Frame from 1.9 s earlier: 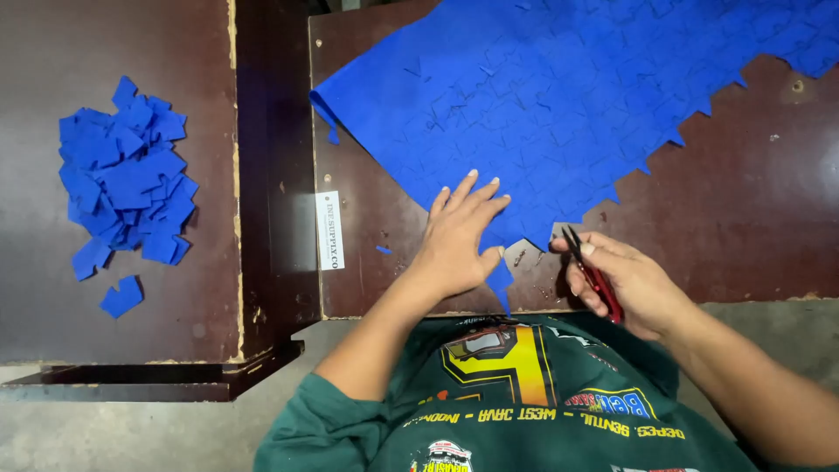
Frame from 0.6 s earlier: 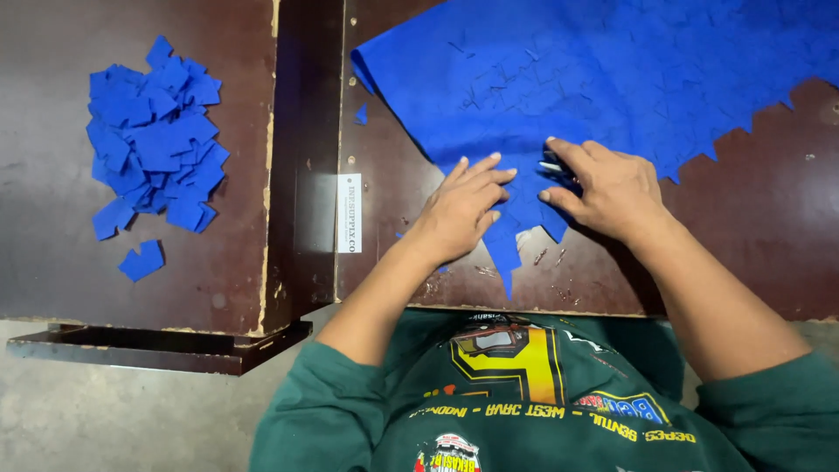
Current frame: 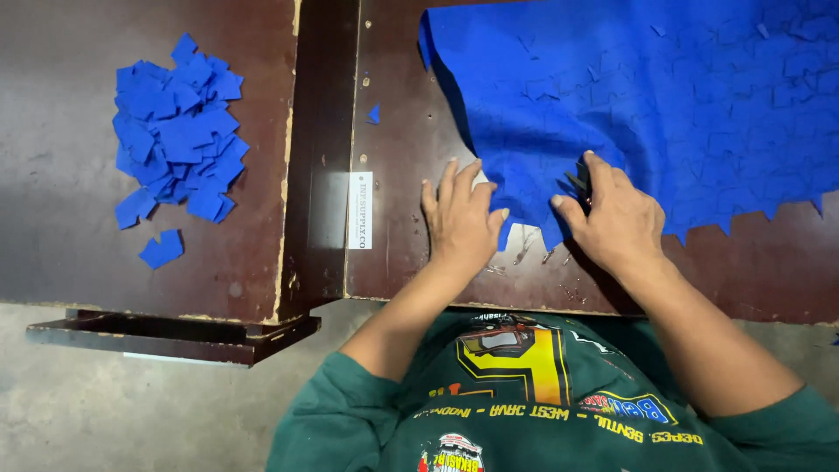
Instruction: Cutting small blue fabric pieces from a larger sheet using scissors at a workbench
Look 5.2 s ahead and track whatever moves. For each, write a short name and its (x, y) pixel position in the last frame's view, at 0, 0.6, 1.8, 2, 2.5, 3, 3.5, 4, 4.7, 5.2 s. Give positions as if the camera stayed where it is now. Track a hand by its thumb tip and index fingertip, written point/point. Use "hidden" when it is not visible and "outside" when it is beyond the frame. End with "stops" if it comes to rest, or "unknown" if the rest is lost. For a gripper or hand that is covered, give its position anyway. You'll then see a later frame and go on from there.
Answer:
large blue fabric sheet: (616, 111) (630, 122) (623, 114) (621, 114) stops
red-handled thread snips: (579, 187) (595, 183) (547, 255) (546, 252) (542, 244) (540, 242) (538, 241) stops
left hand: (505, 214)/(493, 190) (510, 206)/(500, 204) (512, 208)/(506, 195) (513, 206)/(508, 194) (511, 197)/(507, 187) (510, 198)/(506, 188) (511, 198)/(506, 187) (510, 198)/(505, 187) (512, 205)/(506, 191) (512, 205)/(506, 190)
right hand: (560, 202)/(588, 155) (588, 193)/(605, 172) (541, 232)/(523, 244) (540, 229)/(523, 241) (535, 220)/(518, 231) stops

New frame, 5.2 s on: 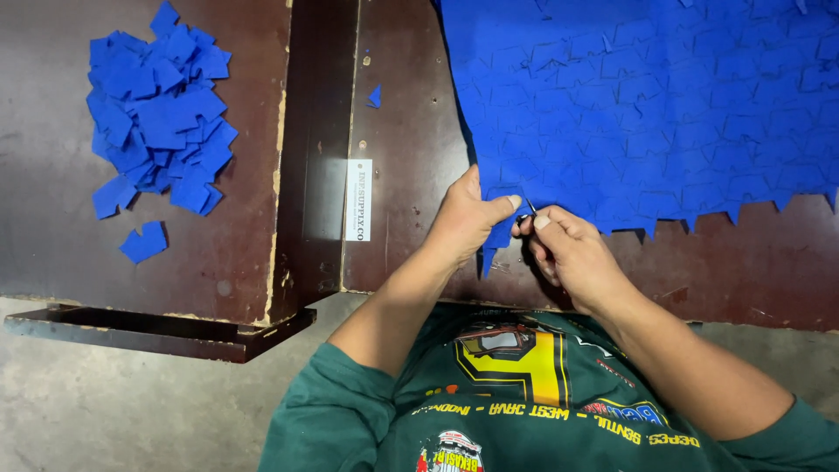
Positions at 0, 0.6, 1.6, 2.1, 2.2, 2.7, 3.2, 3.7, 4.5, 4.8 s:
large blue fabric sheet: (636, 105) (636, 106) (634, 107) (627, 117) (630, 120) (670, 167) (650, 162) (639, 160) (645, 134) (639, 133)
red-handled thread snips: (541, 236) (538, 227) (534, 225) (652, 107) (667, 103) (649, 179) (545, 231) (526, 223) (530, 193) (524, 193)
left hand: (519, 200)/(513, 183) (519, 203)/(513, 183) (519, 205)/(511, 185) (508, 220)/(513, 198) (509, 220)/(510, 207) (507, 197)/(507, 204) (490, 203)/(494, 208) (487, 208)/(490, 214) (485, 172)/(484, 181) (485, 175)/(488, 180)
right hand: (537, 220)/(522, 229) (535, 216)/(520, 225) (532, 210)/(525, 233) (649, 117)/(645, 100) (670, 109)/(657, 101) (656, 182)/(645, 166) (529, 210)/(515, 233) (521, 216)/(515, 239) (523, 185)/(520, 209) (518, 186)/(518, 211)

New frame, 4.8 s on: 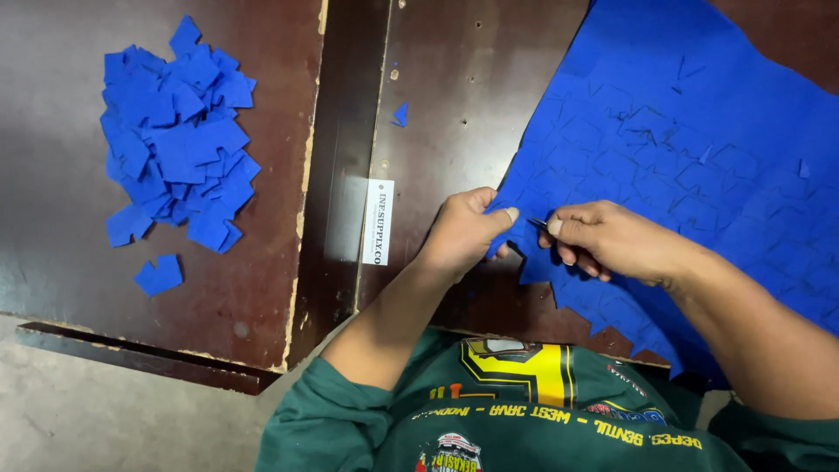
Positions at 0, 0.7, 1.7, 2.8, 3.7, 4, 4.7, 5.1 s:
large blue fabric sheet: (688, 186) (680, 185) (673, 183) (670, 182) stops
red-handled thread snips: (554, 232) (549, 226) (544, 226) (546, 228) (538, 223) (534, 221) (525, 220) (523, 217)
left hand: (515, 210)/(517, 215) (514, 222)/(513, 224) (512, 225)/(506, 228) (508, 216)/(507, 224) (511, 220)/(509, 227) (516, 222)/(508, 228) (514, 229)/(504, 235) (512, 231)/(505, 237)
right hand: (549, 225)/(547, 250) (543, 223)/(543, 248) (539, 222)/(539, 243) (540, 219)/(539, 245) (531, 219)/(531, 242) (528, 218)/(527, 241) (526, 219)/(533, 241) (521, 217)/(536, 242)

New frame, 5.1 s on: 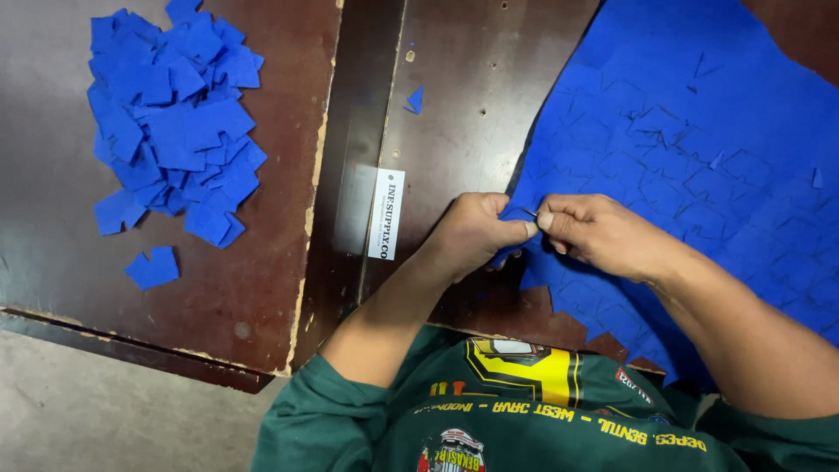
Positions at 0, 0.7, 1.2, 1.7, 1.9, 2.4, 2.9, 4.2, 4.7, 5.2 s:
large blue fabric sheet: (695, 189) (692, 189) (693, 190) (717, 208) (714, 210) (700, 213) (736, 261) stops
red-handled thread snips: (540, 218) (532, 215) (556, 224) (596, 241) (556, 247) (510, 247) (524, 244) (634, 239) (625, 246) (623, 256)
small blue fabric piece: hidden hidden (516, 238) (508, 249) (513, 254) (502, 268) (492, 243) (593, 170) (583, 175) (573, 176)
left hand: (530, 233)/(522, 239) (520, 235)/(512, 246) (516, 247)/(513, 251) (497, 252)/(504, 240) (496, 255)/(510, 239) (487, 264)/(497, 255) (490, 243)/(482, 239) (581, 195)/(573, 177) (591, 195)/(574, 188) (590, 193)/(577, 185)
right hand: (539, 217)/(553, 244) (533, 213)/(544, 238) (556, 219)/(556, 244) (596, 238)/(578, 247) (566, 246)/(551, 258) (515, 243)/(522, 267) (529, 234)/(520, 252) (649, 235)/(631, 212) (635, 237)/(609, 226) (624, 240)/(599, 232)

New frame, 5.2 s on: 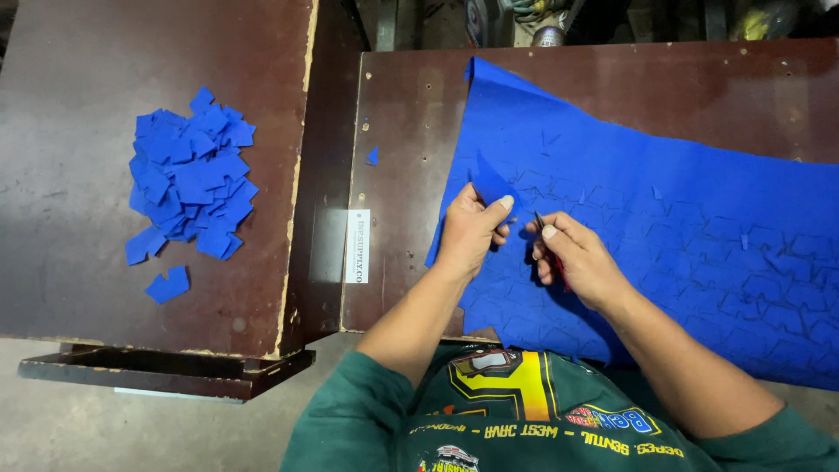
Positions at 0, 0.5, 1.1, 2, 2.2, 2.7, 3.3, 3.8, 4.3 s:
red-handled thread snips: (548, 246) (540, 238) (539, 234) (538, 232) (539, 228) (542, 228) (542, 226) (544, 225) (575, 231)
small blue fabric piece: (496, 190) (504, 194) (507, 194) (508, 195) (510, 195) (513, 197) (517, 201) (518, 205) (538, 221)
left hand: (510, 200)/(501, 197) (519, 208)/(510, 205) (522, 210)/(515, 206) (513, 205)/(511, 213) (515, 206)/(512, 215) (519, 210)/(515, 220) (523, 215)/(518, 225) (524, 215)/(520, 225) (533, 229)/(528, 224)
right hand: (544, 232)/(526, 231) (540, 226)/(525, 230) (539, 226)/(525, 233) (538, 225)/(525, 232) (540, 224)/(527, 231) (541, 223)/(531, 235) (541, 223)/(529, 232) (545, 221)/(531, 229) (556, 212)/(567, 211)

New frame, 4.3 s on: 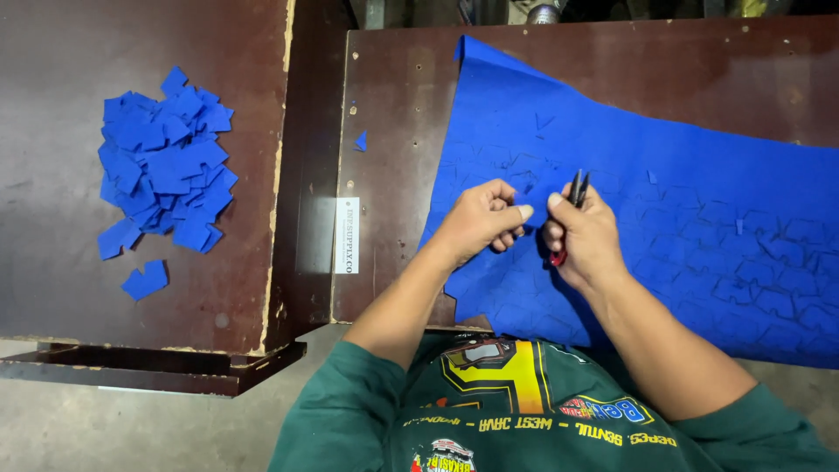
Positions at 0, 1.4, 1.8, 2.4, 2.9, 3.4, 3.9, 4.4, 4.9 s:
red-handled thread snips: (569, 216) (538, 225) (537, 225) (537, 221) (538, 220) (541, 217) (546, 240) (543, 239) (543, 247)
small blue fabric piece: (531, 206) (531, 190) (531, 190) (533, 191) (535, 196) (538, 198) (521, 183) (521, 189) (511, 189)
left hand: (527, 214)/(521, 210) (513, 200)/(507, 191) (513, 201)/(509, 192) (514, 200)/(509, 192) (516, 209)/(513, 199) (518, 216)/(516, 199) (504, 194)/(505, 186) (512, 199)/(506, 186) (493, 187)/(491, 184)
right hand: (550, 197)/(561, 195) (539, 221)/(523, 223) (538, 220)/(523, 224) (539, 218)/(524, 223) (538, 217)/(534, 240) (539, 216)/(536, 240) (542, 222)/(523, 221) (539, 221)/(520, 226) (538, 232)/(518, 236)

